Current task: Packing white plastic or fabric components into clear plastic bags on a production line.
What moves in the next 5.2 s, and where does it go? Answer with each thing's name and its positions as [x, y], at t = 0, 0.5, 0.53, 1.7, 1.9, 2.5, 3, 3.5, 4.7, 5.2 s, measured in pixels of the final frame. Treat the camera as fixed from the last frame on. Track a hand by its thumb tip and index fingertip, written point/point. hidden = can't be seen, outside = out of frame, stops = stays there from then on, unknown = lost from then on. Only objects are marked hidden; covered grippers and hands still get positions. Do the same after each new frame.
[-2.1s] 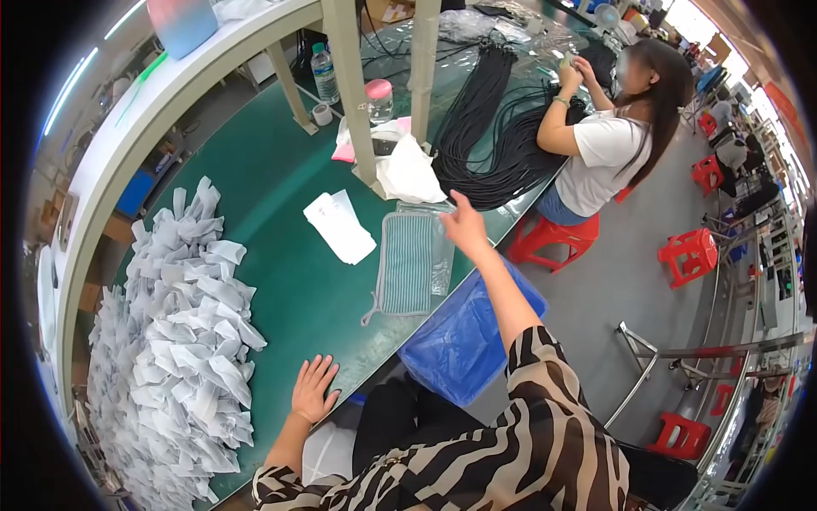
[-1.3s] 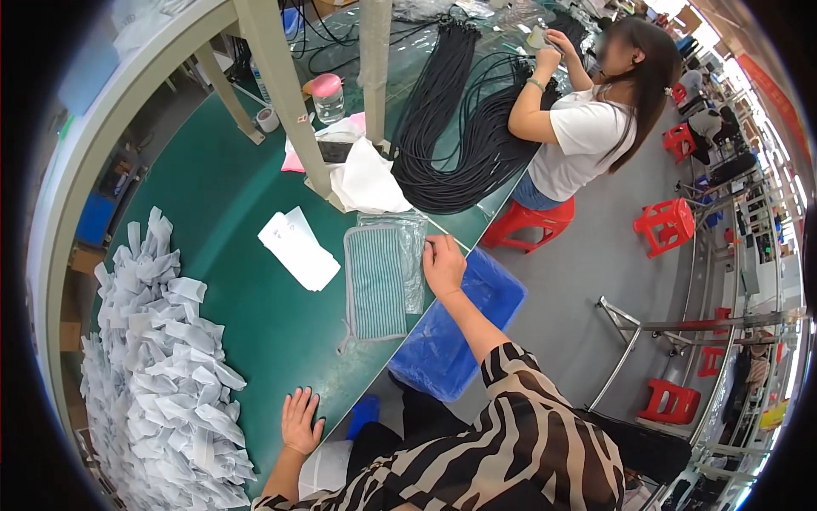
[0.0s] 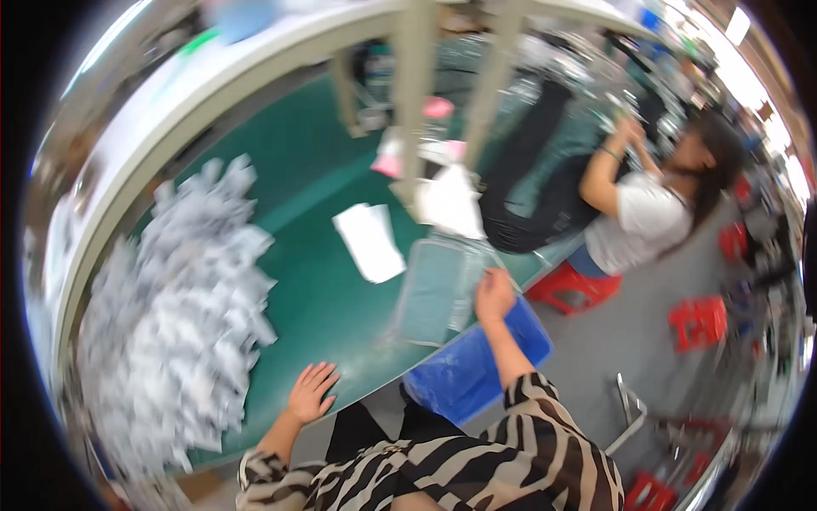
left hand: [333, 399]/[338, 375] [335, 458]/[333, 461] [335, 453]/[333, 456] [362, 409]/[358, 409] [357, 412]/[354, 413] [347, 434]/[344, 435] [346, 437]/[343, 437] [352, 431]/[349, 431] [132, 430]/[133, 421] [106, 457]/[104, 450]
right hand: [488, 279]/[489, 272] [497, 274]/[501, 266] [497, 275]/[502, 267] [531, 239]/[544, 219] [467, 291]/[479, 266] [472, 286]/[487, 262] [443, 233]/[468, 214] [433, 226]/[448, 209] [353, 349]/[349, 339] [346, 344]/[350, 338]

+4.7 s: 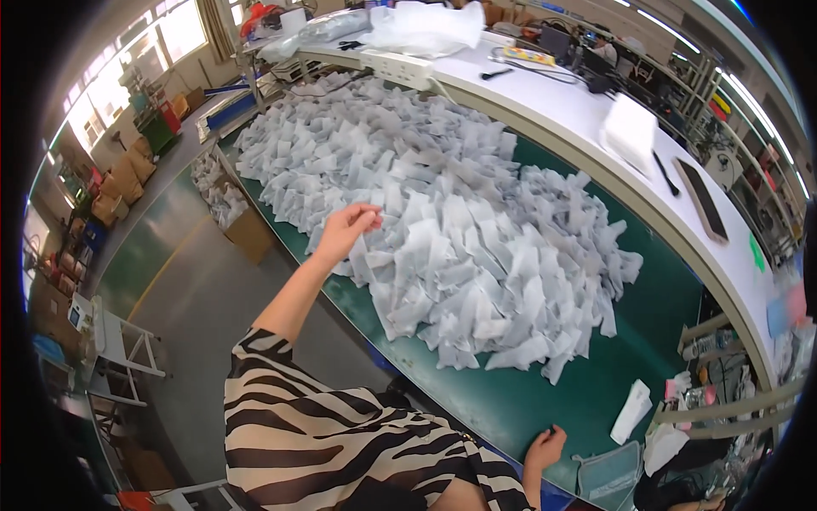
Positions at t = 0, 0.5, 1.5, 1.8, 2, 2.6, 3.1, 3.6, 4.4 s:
clear plastic bag: [283, 49] [286, 48] [289, 48] [292, 52] [279, 52] [329, 176] [460, 319] [596, 430] [597, 442]
left hand: [370, 212]/[379, 210] [273, 139]/[278, 135] [289, 29]/[286, 20] [306, 37]/[307, 31] [299, 37]/[298, 33] [349, 236]/[345, 240] [456, 382]/[444, 382] [543, 430]/[536, 415] [589, 399]/[585, 407]
right hand: [546, 432]/[552, 426] [548, 426]/[553, 426] [528, 441]/[529, 443] [519, 439]/[517, 440] [502, 430]/[498, 432] [409, 258]/[392, 252] [452, 349]/[446, 350] [570, 425]/[565, 422] [599, 456]/[610, 449]

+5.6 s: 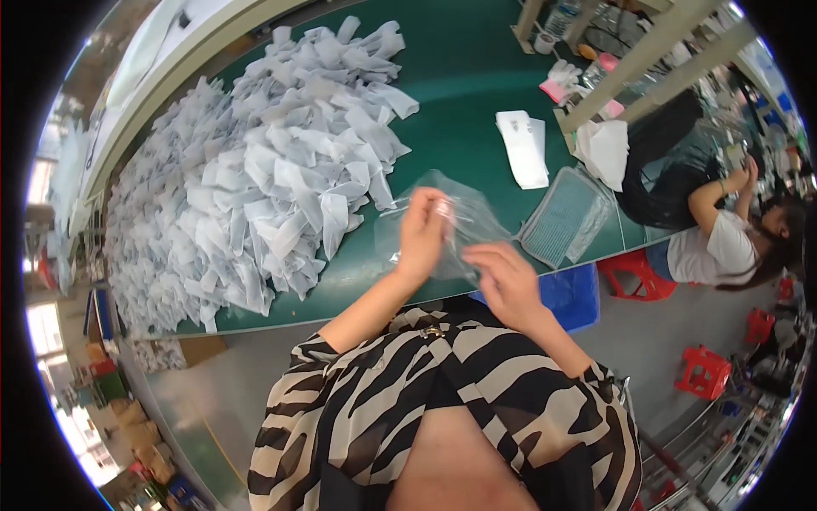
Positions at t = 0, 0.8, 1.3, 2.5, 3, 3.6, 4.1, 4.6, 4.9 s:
clear plastic bag: [449, 227] [472, 191] [475, 182] [484, 193] [484, 193] [484, 193] [484, 193] [485, 202] [487, 225]
bunch of white sleeves: hidden hidden [405, 181] [419, 257] [435, 266] [415, 269] [414, 268] [510, 267] [481, 221]
left hand: [444, 206]/[447, 204] [416, 166]/[407, 141] [401, 232]/[411, 202] [420, 281]/[414, 265] [421, 287]/[415, 264] [418, 279]/[406, 245] [400, 258]/[390, 233] [483, 260]/[487, 253] [483, 299]/[488, 295]
right hand: [491, 267]/[483, 245] [468, 284]/[454, 264] [482, 246]/[476, 229] [427, 244]/[421, 232] [414, 227]/[408, 217] [418, 277]/[398, 238] [422, 293]/[420, 244] [495, 267]/[507, 247] [480, 204]/[473, 204]

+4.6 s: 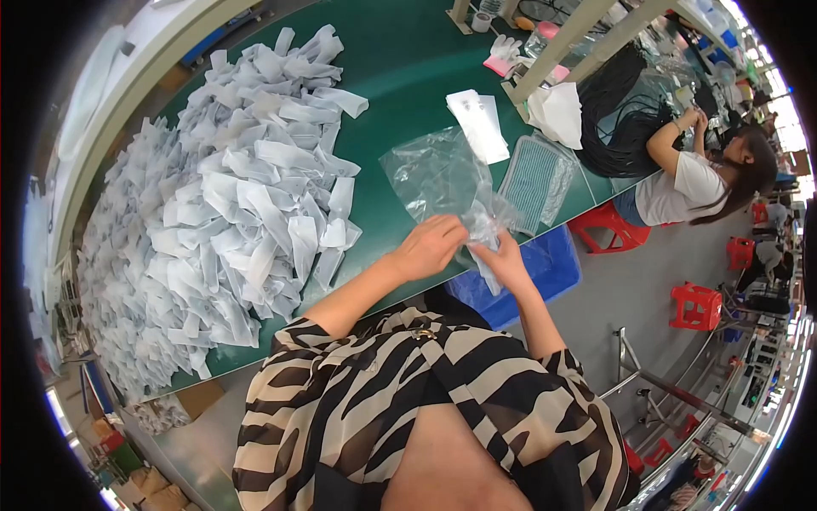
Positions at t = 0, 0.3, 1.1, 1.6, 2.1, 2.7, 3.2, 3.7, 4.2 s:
clear plastic bag: [447, 185] [454, 207] [470, 218] [472, 216] [458, 219] [451, 191] stops
bunch of white sleeves: [485, 243] [446, 205] [430, 193] [443, 212] [415, 216] [410, 193] stops
left hand: [458, 242]/[460, 234] [468, 280]/[472, 274] [487, 261]/[490, 253] [437, 190]/[425, 175] [444, 201]/[425, 193] [474, 223]/[485, 227] [384, 256]/[366, 244] [354, 286]/[348, 272] [354, 302]/[350, 287]
right hand: [471, 246]/[477, 225] [442, 189]/[435, 190] [421, 205]/[429, 161] [430, 216]/[412, 192] [386, 208]/[375, 174] [398, 206]/[394, 161] [488, 190]/[481, 181] [323, 242]/[310, 234] [354, 253]/[356, 241]

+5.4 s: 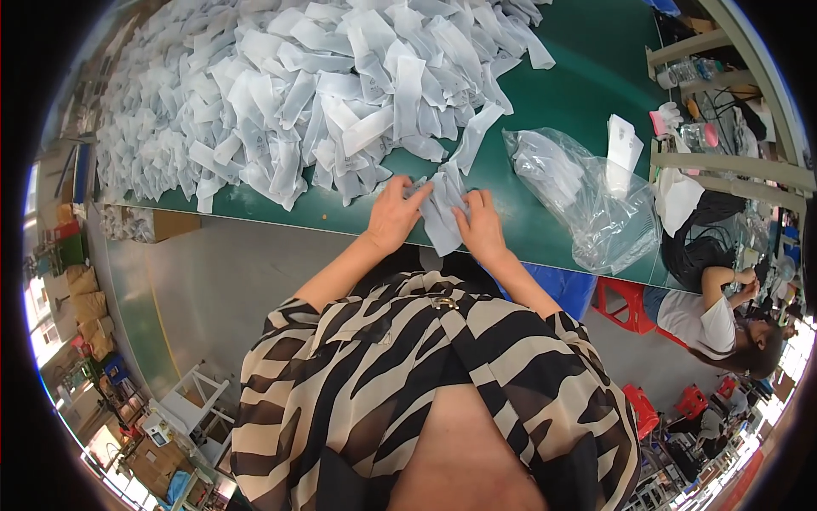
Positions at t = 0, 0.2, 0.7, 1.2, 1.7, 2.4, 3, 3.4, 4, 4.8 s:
clear plastic bag: [585, 197] [585, 197] [585, 197] [585, 197] [585, 197] [543, 189] [508, 176] [511, 177] [538, 159] [553, 175]
bunch of white sleeves: [443, 207] [432, 205] [417, 205] [411, 201] [562, 195] [536, 187] [538, 167] [538, 172] [555, 174] hidden
left hand: [417, 223]/[428, 192] [422, 213]/[408, 179] [431, 221]/[401, 180] [423, 214]/[412, 175] [555, 246]/[571, 176] [530, 204]/[565, 184] [543, 192]/[569, 153] [542, 193]/[568, 154] [570, 200]/[581, 174] [440, 202]/[431, 176]
right hand: [456, 211]/[464, 200] [440, 219]/[448, 211] [426, 242]/[419, 236] [413, 211]/[421, 175] [608, 247]/[618, 242] [529, 206]/[543, 171] [599, 223]/[602, 215] [540, 210]/[533, 218] [594, 209]/[585, 213] [480, 176]/[474, 162]

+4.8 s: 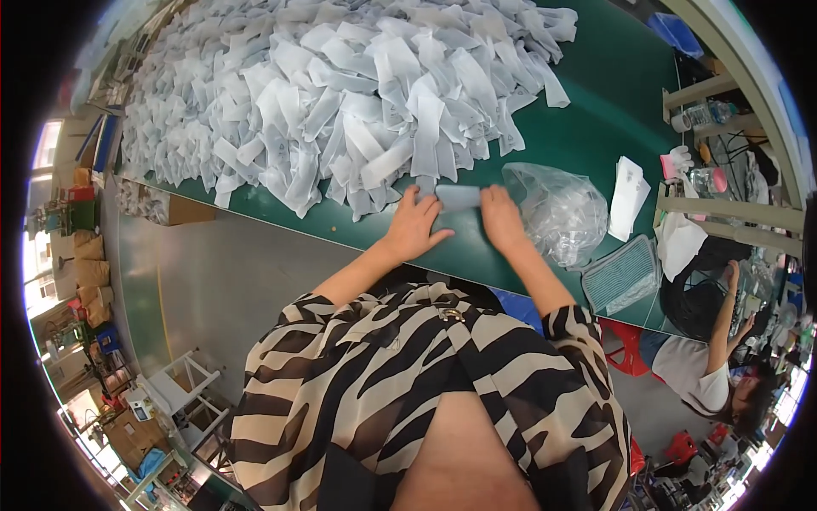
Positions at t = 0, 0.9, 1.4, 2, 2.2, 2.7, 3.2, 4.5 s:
clear plastic bag: [558, 212] [558, 212] [558, 212] [558, 212] [567, 214] [580, 223] [596, 220] [583, 190]
bunch of white sleeves: [457, 197] [459, 233] [446, 237] [502, 208] [541, 215] [627, 262] [606, 251] [596, 218]
left hand: [446, 228]/[440, 202] [435, 264]/[455, 237] [442, 230]/[444, 199] [474, 212]/[472, 202] [509, 215]/[503, 210] [567, 271]/[586, 264] [568, 240]/[582, 234] [554, 238]/[569, 235]
right hand: [487, 207]/[483, 192] [465, 216]/[467, 203] [445, 260]/[442, 221] [489, 227]/[513, 184] [533, 226]/[562, 190] [619, 263]/[643, 247] [597, 263]/[620, 222] [594, 235]/[585, 189]

